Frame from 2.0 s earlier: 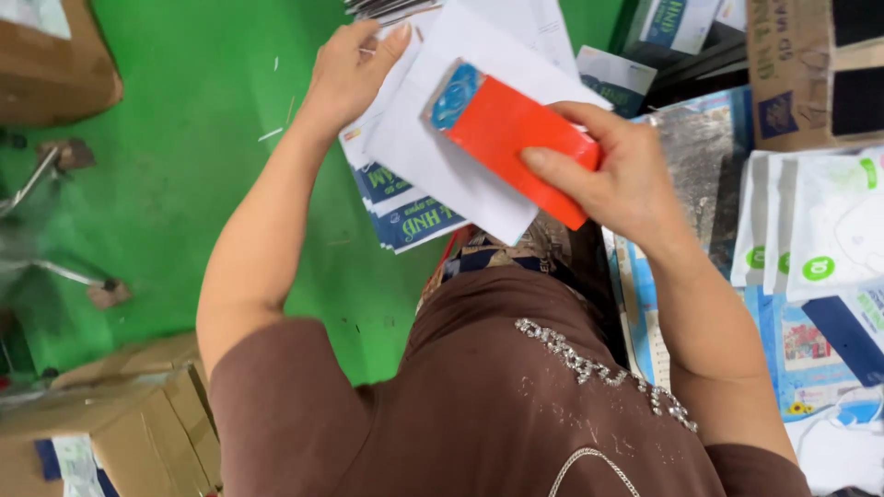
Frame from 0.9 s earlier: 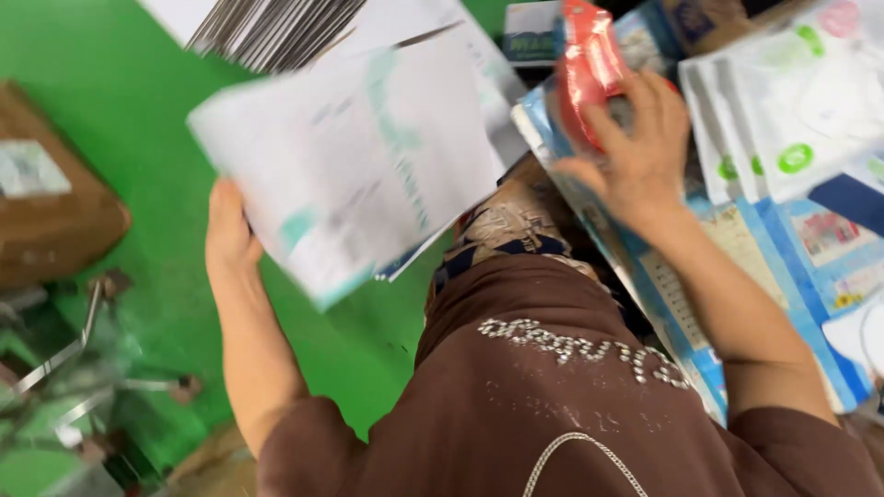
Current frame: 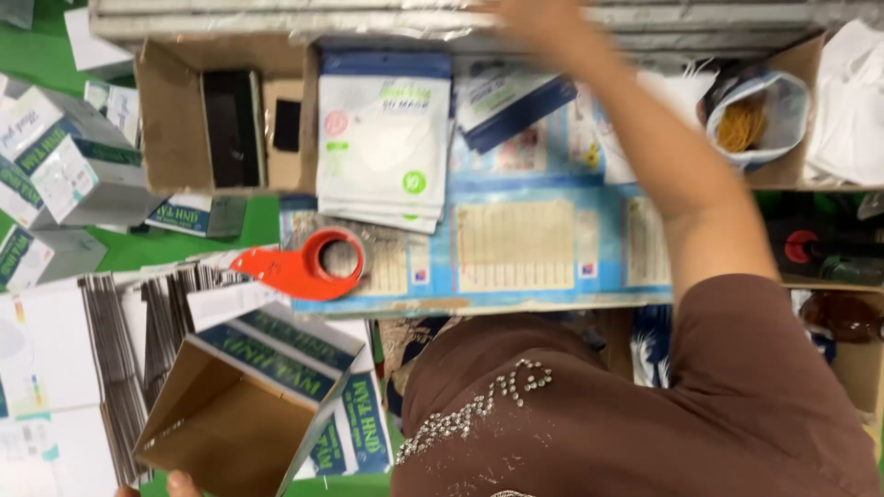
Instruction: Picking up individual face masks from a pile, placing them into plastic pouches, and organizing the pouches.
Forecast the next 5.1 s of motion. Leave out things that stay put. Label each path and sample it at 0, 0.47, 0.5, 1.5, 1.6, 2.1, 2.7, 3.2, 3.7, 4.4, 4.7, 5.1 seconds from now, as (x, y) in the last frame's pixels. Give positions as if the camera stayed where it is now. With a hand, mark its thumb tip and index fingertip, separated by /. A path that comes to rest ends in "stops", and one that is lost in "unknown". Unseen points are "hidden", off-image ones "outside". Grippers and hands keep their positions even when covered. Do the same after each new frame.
white and blue printed carton: (292, 429) (296, 395) stops
bunch of white face masks: hidden hidden hidden (534, 263) (534, 272) (581, 213) (547, 216) (559, 201) (583, 263) hidden hidden hidden
blue-topped plastic mask pouch: (511, 99) (511, 99) (511, 99) (511, 99) (511, 99) (511, 99) (514, 139) (584, 165) (617, 212) (680, 289) (676, 262) (622, 252)
right hand: (500, 31)/(483, 10) (639, 19)/outside (639, 19)/outside (564, 270)/(576, 235) (555, 282)/(563, 245) (547, 224)/(541, 214) (522, 244)/(525, 238) (541, 232)/(536, 217) (574, 270)/(581, 244) (573, 335)/(581, 330) (600, 304)/(605, 300) (592, 302)/(597, 301)

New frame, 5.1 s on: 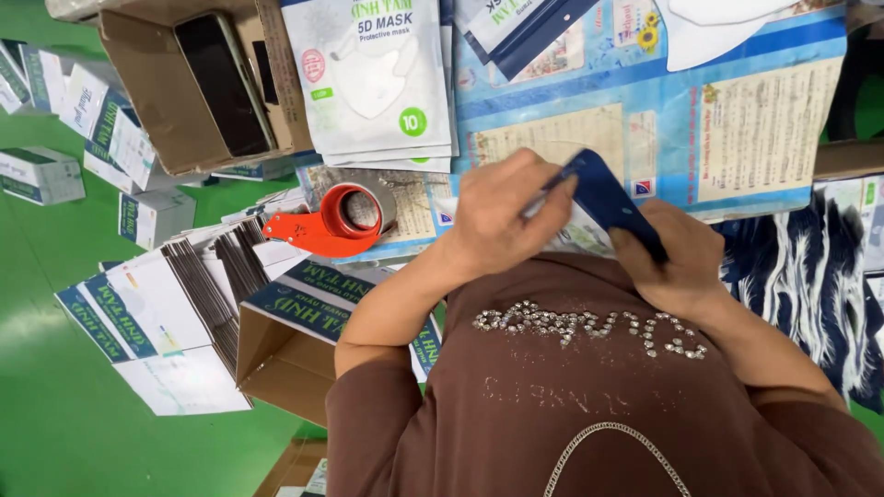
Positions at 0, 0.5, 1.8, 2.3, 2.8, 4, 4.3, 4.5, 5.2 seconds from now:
stack of filled mask pouches: (373, 72) (373, 72) (584, 124) (356, 246) (305, 349) hidden hidden hidden hidden
blue-topped plastic mask pouch: (587, 210) (383, 66) hidden hidden hidden hidden hidden hidden hidden
bunch of white face masks: hidden hidden hidden hidden hidden hidden outside (503, 140) (529, 189)
left hand: (570, 184)/(560, 178) (346, 54)/(305, 33) (536, 205)/(457, 130) (291, 279)/(314, 249) (299, 357)/(296, 354) unknown
right hand: (616, 225)/(623, 222) (468, 2)/outside (561, 194)/(551, 143) (527, 141)/(519, 127) (527, 144)/(523, 133) outside (569, 118)/(560, 18) (552, 193)/(566, 87) (576, 180)/(587, 147)

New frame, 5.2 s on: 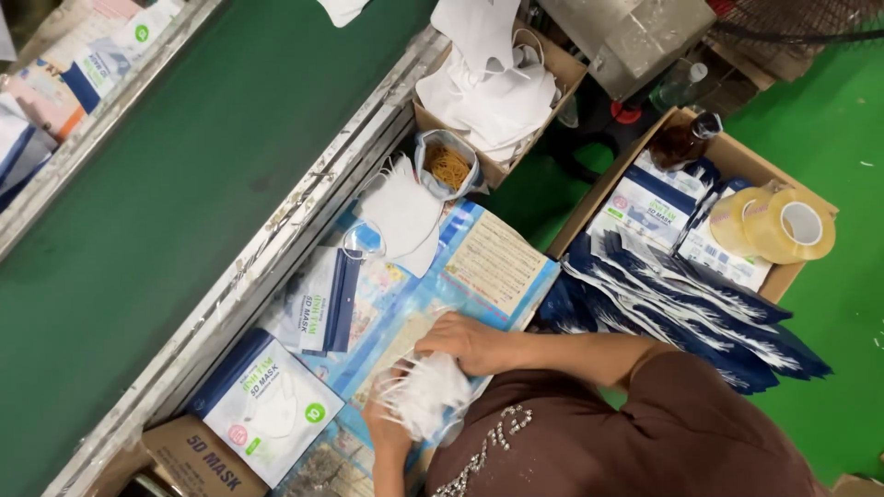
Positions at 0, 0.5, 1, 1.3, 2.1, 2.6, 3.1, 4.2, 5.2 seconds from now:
bunch of white face masks: (421, 393) (427, 385) (454, 273) (441, 285) (434, 282) (474, 337) hidden hidden hidden
blue-topped plastic mask pouch: (315, 300) (315, 300) (315, 300) (333, 312) (357, 352) (387, 349) (458, 380) (421, 399) (322, 424)
left hand: (430, 384)/(412, 360) (437, 393)/(424, 370) (365, 320)/(352, 308) (363, 315)/(356, 307) (386, 330)/(380, 328) (439, 358)/(416, 349) (457, 379)/(412, 347) (425, 390)/(422, 377) (267, 417)/(265, 418)
right hand: (438, 363)/(419, 345) (443, 372)/(405, 336) (439, 307)/(430, 294) (427, 323)/(417, 310) (427, 323)/(421, 305) (458, 353)/(450, 322) (496, 352)/(478, 352) (447, 401)/(428, 376) (379, 378)/(380, 370)

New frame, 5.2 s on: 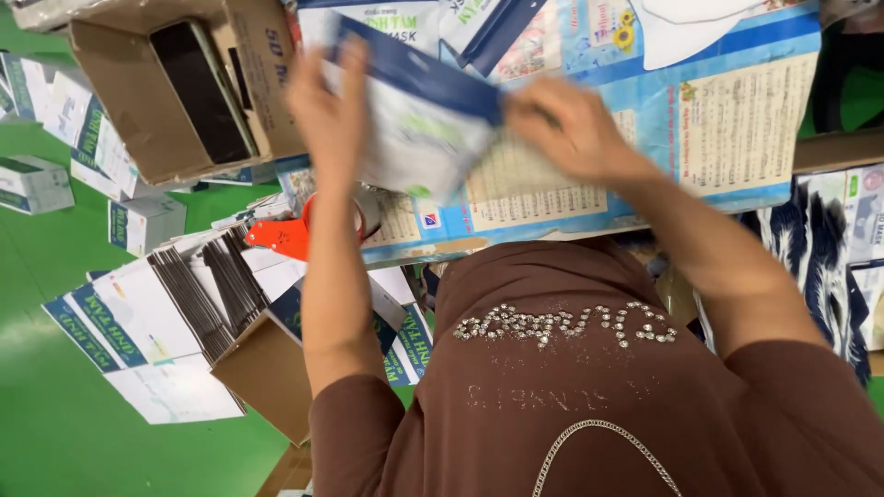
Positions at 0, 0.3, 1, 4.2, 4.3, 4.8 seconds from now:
blue-topped plastic mask pouch: (412, 113) (372, 98) (352, 59) stops
pile of empty plastic pouches: (490, 25) (501, 29) (526, 38) (501, 35) stops
bunch of white face masks: hidden hidden hidden outside (573, 35) (634, 139)
left hand: (359, 49)/(350, 48) (398, 49)/outside (385, 5)/outside (541, 83)/(471, 10) (555, 82)/(511, 14) (541, 199)/(540, 98)

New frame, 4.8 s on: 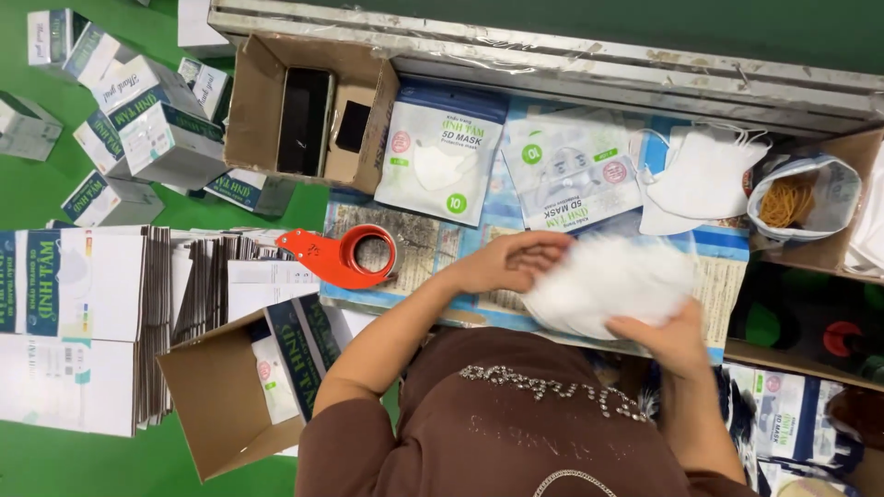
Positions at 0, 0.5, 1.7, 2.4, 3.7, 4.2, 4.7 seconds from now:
bunch of white face masks: (610, 286) (702, 347) (681, 274) (666, 271) (668, 260) (664, 294) hidden
blue-topped plastic mask pouch: (573, 168) (573, 168) (585, 195) (570, 185) (574, 201) (591, 257) (598, 329)
left hand: (543, 300)/(557, 232) (532, 294)/(576, 272) (583, 249)/(591, 236) (565, 230)/(573, 219) (607, 258)/(610, 245) (626, 321)/(634, 297) (640, 324)/(645, 291)
right hand: (588, 314)/(594, 281) (620, 337)/(633, 288) (640, 278)/(642, 264) (622, 277)/(628, 271) (633, 260)/(628, 246) (636, 307)/(638, 283) (618, 321)/(611, 311)

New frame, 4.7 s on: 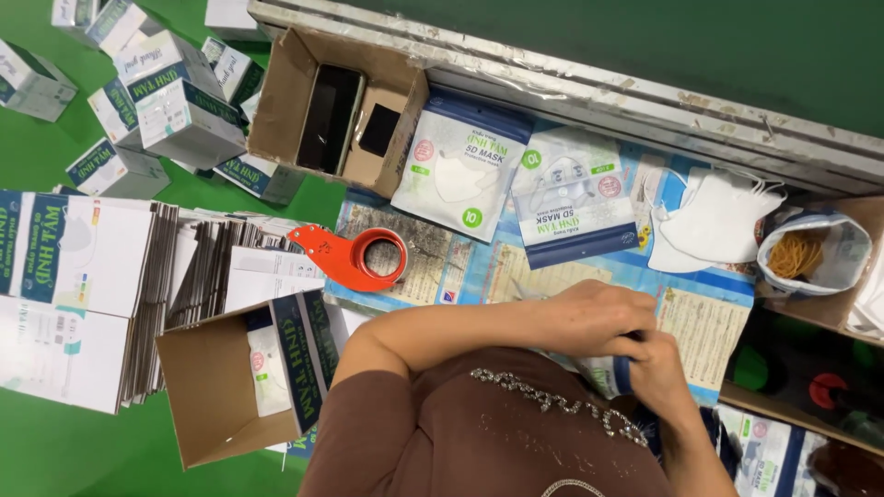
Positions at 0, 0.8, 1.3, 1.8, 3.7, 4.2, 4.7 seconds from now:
blue-topped plastic mask pouch: (601, 356) (596, 347) (599, 328) (601, 337) (480, 172) stops
left hand: (643, 357)/(652, 326) (625, 337)/(628, 324) (626, 320)/(633, 305) (625, 336)/(614, 320) (589, 294)/(596, 240) (590, 290)/(590, 243) (588, 278)/(588, 233)
right hand: (615, 354)/(610, 343) (619, 337)/(626, 322) (625, 345)/(628, 332) (627, 347)/(632, 342) (695, 91)/(744, 61) unknown

